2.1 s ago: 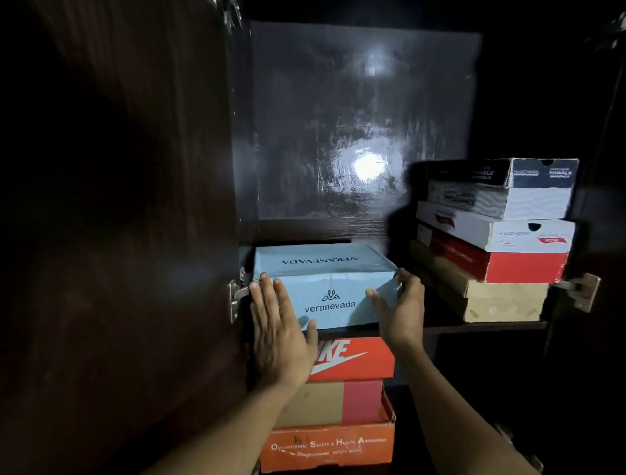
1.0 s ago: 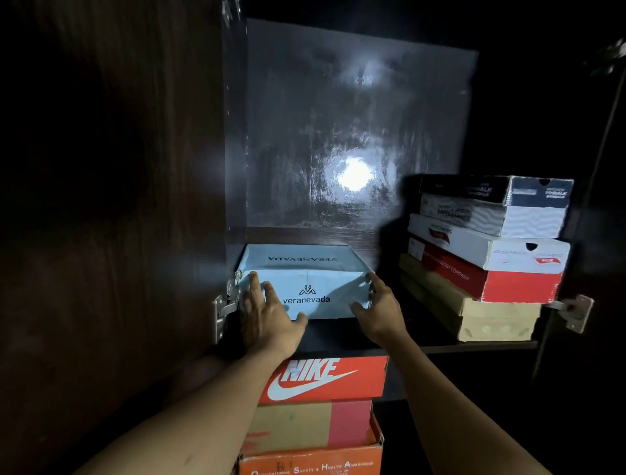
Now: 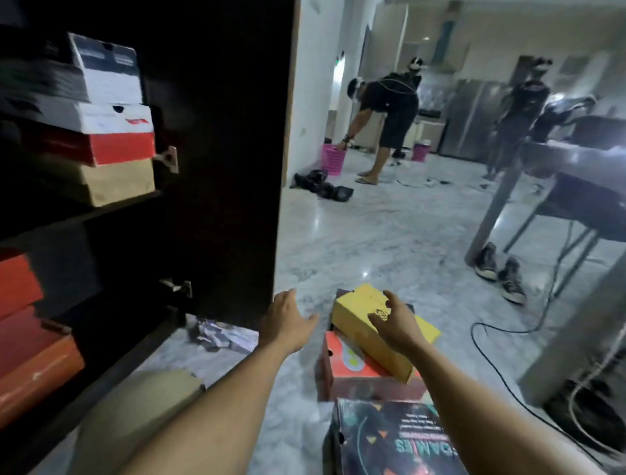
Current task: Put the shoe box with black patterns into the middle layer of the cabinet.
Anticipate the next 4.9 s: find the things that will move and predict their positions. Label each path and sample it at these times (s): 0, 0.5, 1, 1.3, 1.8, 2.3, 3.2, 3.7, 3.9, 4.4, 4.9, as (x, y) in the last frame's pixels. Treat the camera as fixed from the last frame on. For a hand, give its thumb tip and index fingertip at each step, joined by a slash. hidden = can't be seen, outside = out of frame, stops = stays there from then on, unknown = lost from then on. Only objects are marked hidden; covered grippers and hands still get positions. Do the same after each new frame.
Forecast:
black patterned shoe box: (396, 441) (407, 442) (401, 436) (375, 417) (249, 264) outside outside outside outside outside outside
left hand: (317, 310)/(295, 288) (372, 436)/(346, 396) outside/(336, 413) (345, 465)/(302, 389) (220, 310)/(155, 235) outside outside outside outside outside (233, 213)/(202, 171)
right hand: (369, 316)/(385, 293) (441, 444)/(471, 421) outside/(454, 440) (403, 471)/(425, 423) (286, 301)/(321, 256) (84, 172)/(150, 132) outside outside outside (2, 156)/(20, 119) (288, 205)/(306, 181)

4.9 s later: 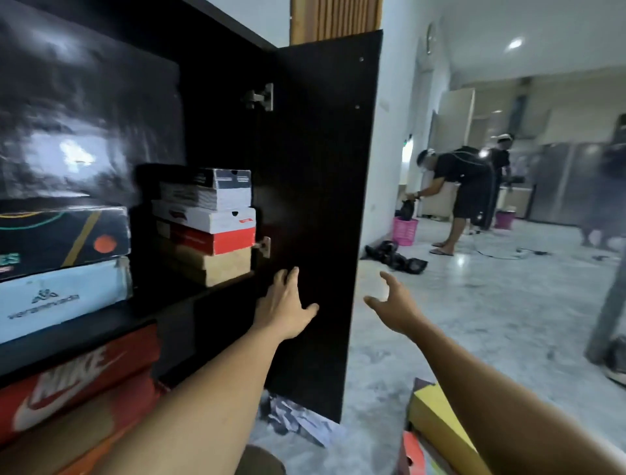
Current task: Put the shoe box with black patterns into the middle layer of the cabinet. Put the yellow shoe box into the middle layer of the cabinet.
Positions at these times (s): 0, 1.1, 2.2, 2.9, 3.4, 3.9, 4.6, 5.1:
yellow shoe box: (445, 427) (478, 429) (471, 440) (322, 343) (184, 216) (67, 186) (25, 178) (25, 176)
left hand: (316, 302)/(293, 264) (449, 429)/(413, 381) (446, 452)/(414, 401) (292, 372)/(253, 307) (149, 244)/(63, 197) (35, 190)/outside outside (7, 216)/outside
right hand: (365, 295)/(382, 272) (487, 460)/(529, 460) outside/(534, 452) (350, 381)/(387, 339) (223, 238)/(258, 216) (125, 186)/(159, 175) (87, 206)/(108, 182) (96, 208)/(112, 180)

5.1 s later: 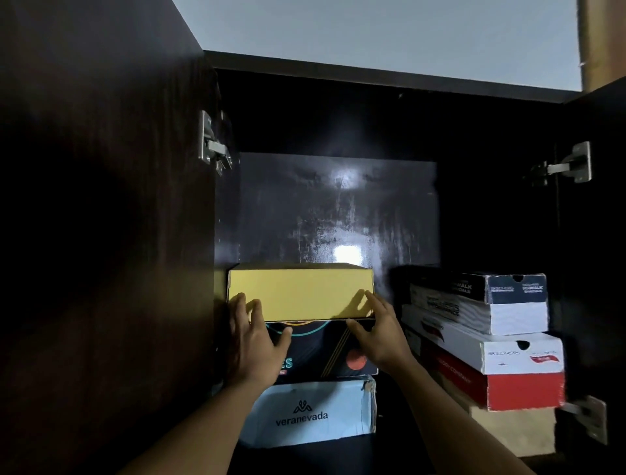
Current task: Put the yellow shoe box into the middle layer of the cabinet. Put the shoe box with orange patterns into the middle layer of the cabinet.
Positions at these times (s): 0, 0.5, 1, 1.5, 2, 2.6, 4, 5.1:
orange patterned shoe box: hidden hidden hidden hidden hidden hidden (473, 288) (322, 241)
left hand: (287, 325)/(257, 300) (447, 410)/(409, 355) outside unknown
right hand: (349, 322)/(366, 290) (557, 436)/(579, 389) unknown

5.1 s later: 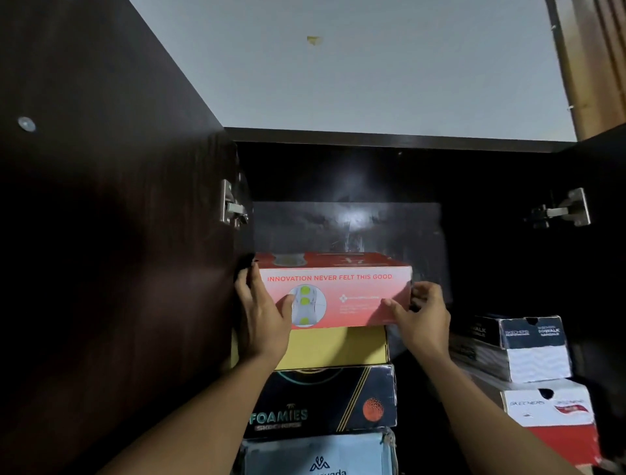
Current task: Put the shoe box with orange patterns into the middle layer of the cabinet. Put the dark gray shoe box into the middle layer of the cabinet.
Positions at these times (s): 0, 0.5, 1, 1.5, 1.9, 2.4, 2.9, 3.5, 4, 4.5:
orange patterned shoe box: (333, 290) (316, 290) (316, 291) (277, 318) stops
left hand: (290, 295)/(253, 265) (283, 324)/(273, 300) (289, 319)/(272, 300) (364, 348)/(345, 329) outside unknown
right hand: (384, 301)/(411, 287) (360, 317)/(377, 286) (351, 330)/(356, 312) (425, 348)/(451, 312) outside unknown

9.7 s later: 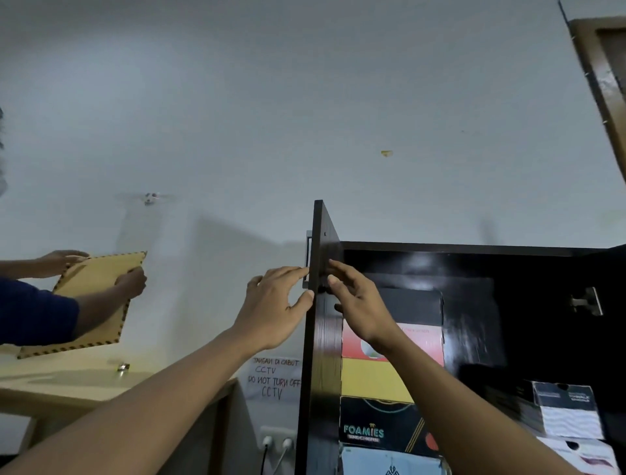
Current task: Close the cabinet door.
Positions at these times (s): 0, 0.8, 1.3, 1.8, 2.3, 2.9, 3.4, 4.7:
dark left-hinged cabinet door: (321, 353) (407, 380) (398, 388) (392, 383) (414, 371) stops
dark right-hinged cabinet door: (611, 357) (611, 357) (611, 357) (611, 357) (611, 357) outside outside (539, 429)
left hand: (310, 287)/(309, 263) (442, 371)/(434, 316) (434, 400)/(428, 342) (425, 404)/(421, 353) (625, 373)/(593, 326) outside outside/(618, 324) (486, 428)/(469, 369)
right hand: (330, 277)/(328, 259) (461, 299)/(465, 272) (459, 383)/(466, 344) (449, 387)/(460, 353) outside outside outside (520, 446)/(525, 396)

